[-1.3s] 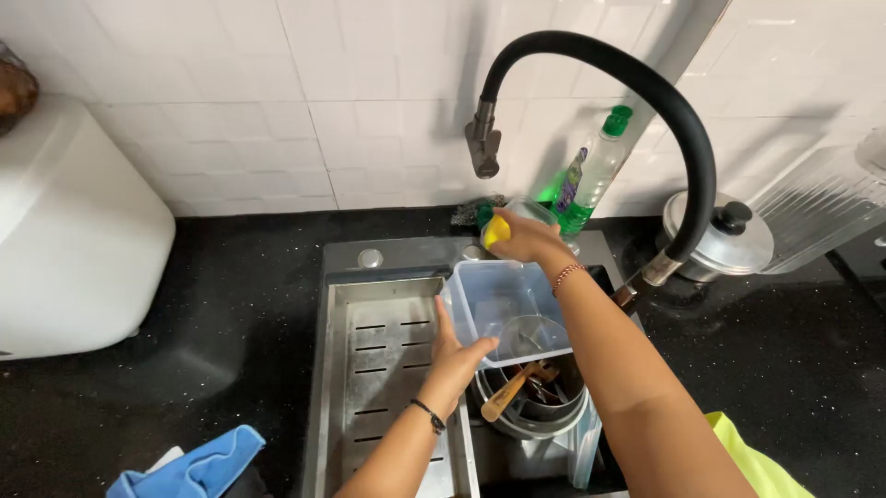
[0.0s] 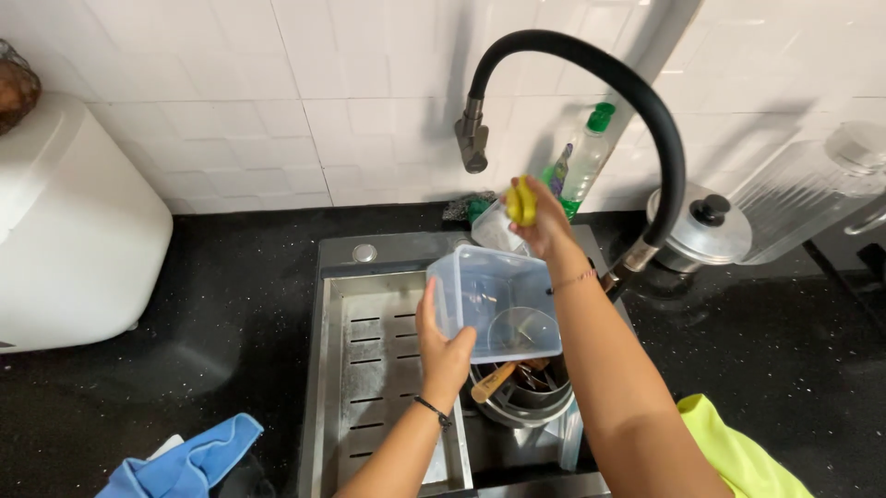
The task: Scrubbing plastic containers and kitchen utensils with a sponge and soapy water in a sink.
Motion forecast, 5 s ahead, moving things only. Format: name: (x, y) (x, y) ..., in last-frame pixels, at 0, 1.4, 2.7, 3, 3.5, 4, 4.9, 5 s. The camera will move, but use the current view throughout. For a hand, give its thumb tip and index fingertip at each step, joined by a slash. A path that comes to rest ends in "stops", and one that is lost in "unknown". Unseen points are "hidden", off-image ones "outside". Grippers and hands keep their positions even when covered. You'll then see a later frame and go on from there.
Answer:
clear plastic container: (498, 304) (513, 455) (534, 332) (383, 321) (314, 315) (330, 334) (460, 398) (528, 398)
yellow sponge: (521, 203) outside (532, 431) (382, 417) (302, 404) (356, 415) (487, 481) outside
blue cloth: (183, 463) (183, 463) outside outside stops
left hand: (467, 329)/(433, 280) outside/(395, 492) outside outside/(261, 432) (339, 438)/(266, 350) (324, 444)/(277, 366) outside/(372, 424) outside/(411, 430)
right hand: (531, 179)/(516, 186) outside (527, 446)/(520, 428) (390, 442)/(372, 418) (312, 446)/(295, 406) (366, 457)/(339, 415) outside/(475, 485) outside

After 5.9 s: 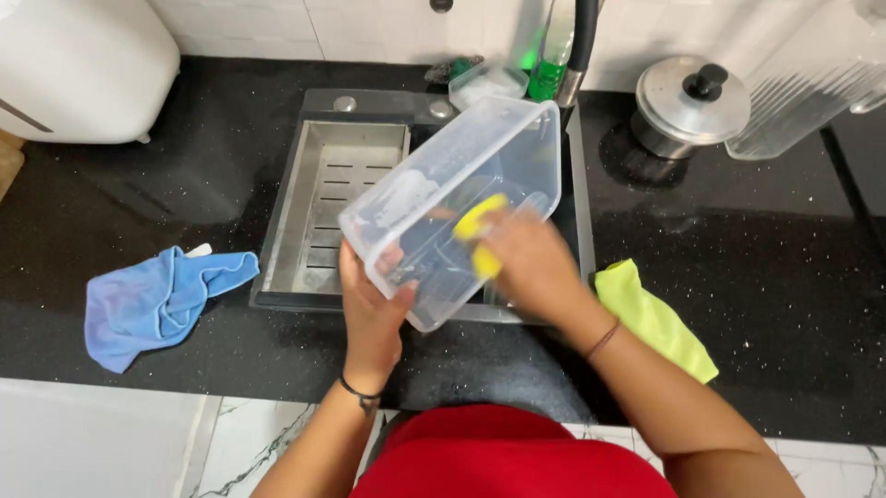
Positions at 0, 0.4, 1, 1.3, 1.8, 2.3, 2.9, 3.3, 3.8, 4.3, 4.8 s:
clear plastic container: (454, 208) (473, 214) (469, 232) (475, 226) (454, 181) (434, 194) (385, 222) (272, 219) (297, 215) (292, 208) (275, 205)
yellow sponge: (482, 234) (442, 278) (492, 247) (500, 258) (440, 272) (452, 300) (413, 337) (269, 208) (257, 244) (279, 274) (242, 194)
left hand: (416, 284)/(369, 222) (434, 283)/(387, 223) (424, 290)/(379, 213) (411, 299)/(323, 209) (467, 289)/(396, 228) (439, 282)/(380, 235) (345, 282)/(318, 227) (220, 255)/(238, 233) (246, 249)/(264, 219) (243, 243)/(251, 209) (234, 248)/(248, 214)
right hand: (489, 269)/(471, 243) (459, 304)/(436, 275) (499, 274)/(481, 250) (514, 277)/(486, 253) (447, 309)/(426, 270) (447, 344)/(441, 291) (402, 340)/(419, 328) (275, 238)/(275, 209) (270, 249)/(235, 235) (298, 284)/(279, 266) (265, 253)/(239, 229)

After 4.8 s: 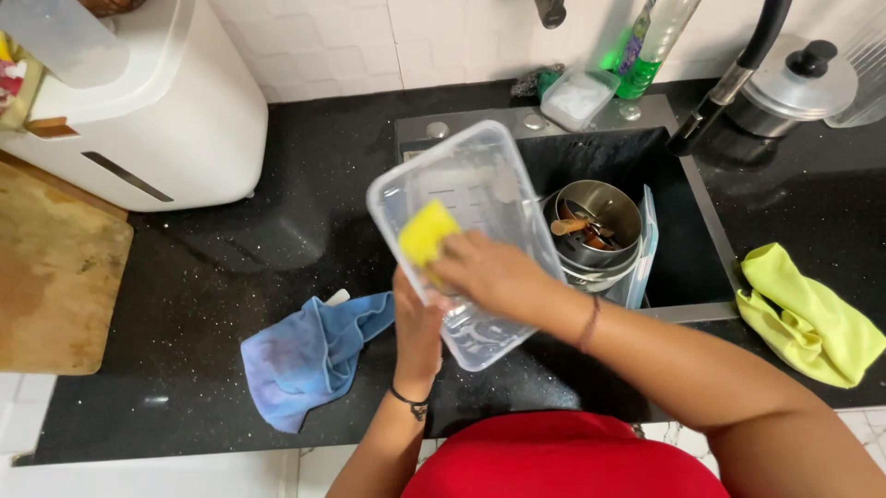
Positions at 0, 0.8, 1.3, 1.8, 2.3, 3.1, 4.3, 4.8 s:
clear plastic container: (464, 242) (456, 234) (465, 242) (468, 241) (419, 200) (466, 168) (461, 217) (472, 227)
yellow sponge: (429, 235) (455, 217) (453, 191) (441, 186) (421, 295) (455, 255) (468, 246) (436, 237)
left hand: (446, 294)/(422, 254) (446, 299)/(402, 248) (457, 299)/(400, 247) (459, 303)/(403, 247) (425, 284)/(353, 241) (468, 287)/(351, 231) (414, 281)/(349, 244) (401, 288)/(357, 253)
right hand: (458, 293)/(435, 272) (469, 248)/(456, 230) (476, 224)/(459, 203) (466, 197)/(445, 172) (449, 326)/(424, 292) (479, 281)/(464, 263) (487, 245)/(477, 236) (462, 237)/(447, 216)

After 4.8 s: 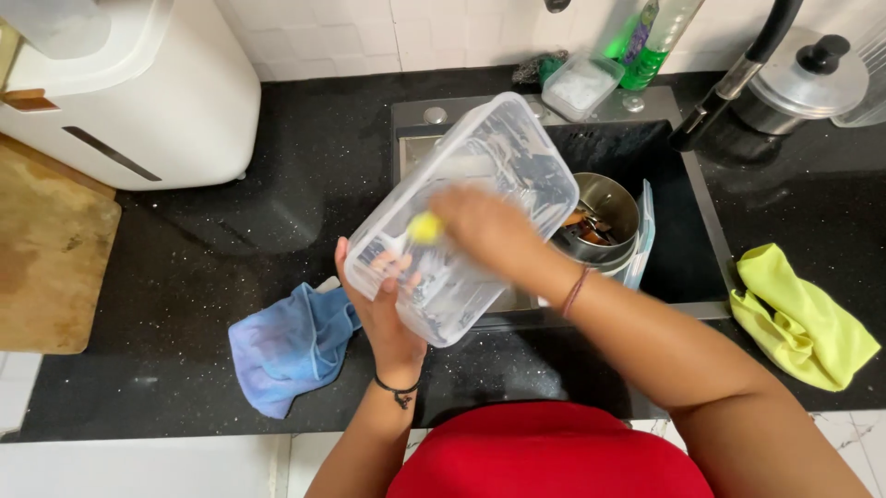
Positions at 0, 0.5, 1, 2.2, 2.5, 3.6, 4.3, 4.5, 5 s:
clear plastic container: (461, 219) (473, 228) (462, 231) (442, 219) (465, 240) outside outside outside outside
yellow sponge: (425, 228) (420, 221) (414, 278) (400, 321) (484, 278) outside (850, 300) outside outside
left hand: (386, 279)/(344, 242) (401, 289)/(365, 254) (388, 287)/(352, 252) (372, 292)/(315, 253) (390, 295)/(333, 240) outside/(862, 372) (822, 240)/(794, 259) (818, 241)/(784, 268) (823, 246)/(799, 271)
right hand: (451, 229)/(437, 208) (445, 223)/(440, 208) (429, 271)/(417, 264) (424, 338)/(406, 313) (513, 301)/(485, 281) outside (855, 313)/outside outside outside

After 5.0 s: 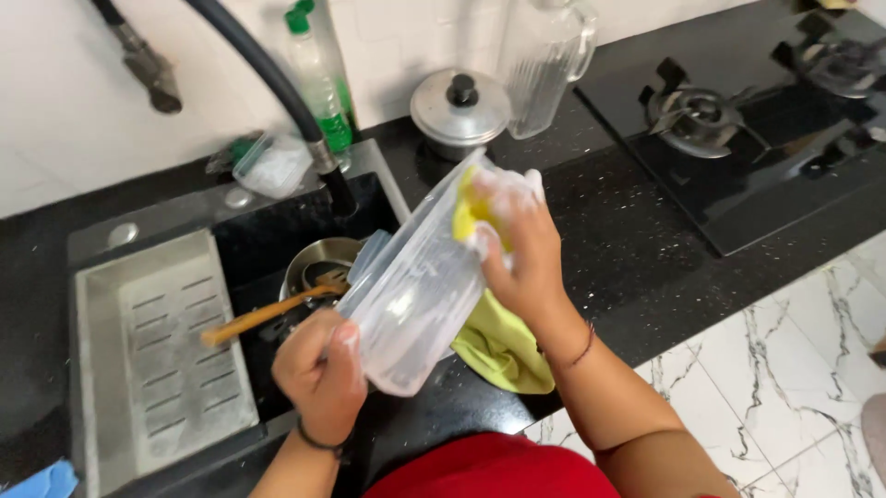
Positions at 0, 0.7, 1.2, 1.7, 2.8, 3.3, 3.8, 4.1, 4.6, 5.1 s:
clear plastic container: (418, 284) (392, 301) (374, 286) (377, 289) (479, 235) (481, 209) (469, 251) (482, 288) (466, 267) (453, 278)
yellow sponge: (479, 208) (452, 248) (500, 221) (517, 219) (438, 286) (523, 312) (558, 212) (546, 181) (455, 365) (503, 248)
left hand: (348, 322)/(350, 346) (301, 337)/(311, 355) (218, 340)/(262, 330) (213, 333)/(257, 324) (399, 255)/(422, 243) (381, 257)/(408, 230) (378, 287)/(405, 264) (393, 317)/(425, 324) (385, 318)/(415, 331) (366, 317)/(392, 305)
right hand: (481, 228)/(479, 190) (442, 285)/(444, 248) (519, 226)/(489, 197) (538, 243)/(499, 196) (448, 341)/(427, 319) (468, 341)/(465, 320) (580, 230)/(549, 195) (563, 189)/(544, 177) (467, 405)/(457, 366) (495, 270)/(508, 243)

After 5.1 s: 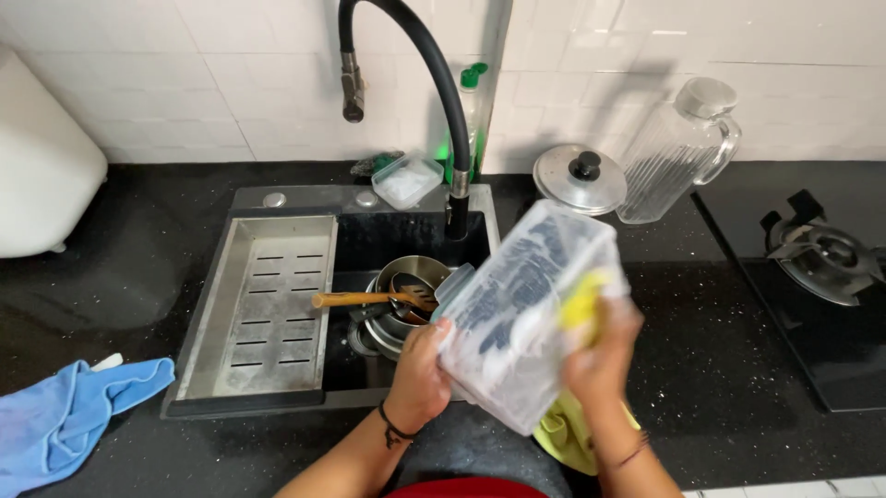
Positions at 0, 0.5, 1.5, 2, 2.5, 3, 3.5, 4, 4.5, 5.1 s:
clear plastic container: (529, 315) (503, 317) (524, 346) (458, 302) (348, 287) (151, 217) (174, 227) (163, 229) (179, 235) (179, 235)
yellow sponge: (584, 304) (569, 279) (566, 341) (546, 303) (363, 301) (288, 370) (335, 371) (371, 361) (462, 322) (438, 271)
blue cloth: (66, 418) (66, 418) (66, 418) (66, 418) (66, 418) (66, 418) (66, 418) (66, 418) (29, 407) (19, 391)
left hand: (441, 323)/(466, 320) (419, 322)/(453, 319) (449, 374)/(452, 403) (276, 365)/(330, 344) (199, 374)/(231, 388) (105, 271)/(102, 285) (156, 271)/(135, 284) (156, 292)/(124, 261) (81, 399)/(64, 345) (293, 392)/(288, 361)
right hand: (571, 321)/(590, 301) (565, 299)/(564, 269) (544, 339)/(551, 311) (515, 327)/(531, 277) (369, 303)/(362, 282) (278, 367)/(284, 347) (325, 370)/(337, 353) (354, 361)/(376, 336) (440, 322)/(467, 295) (431, 295)/(443, 248)

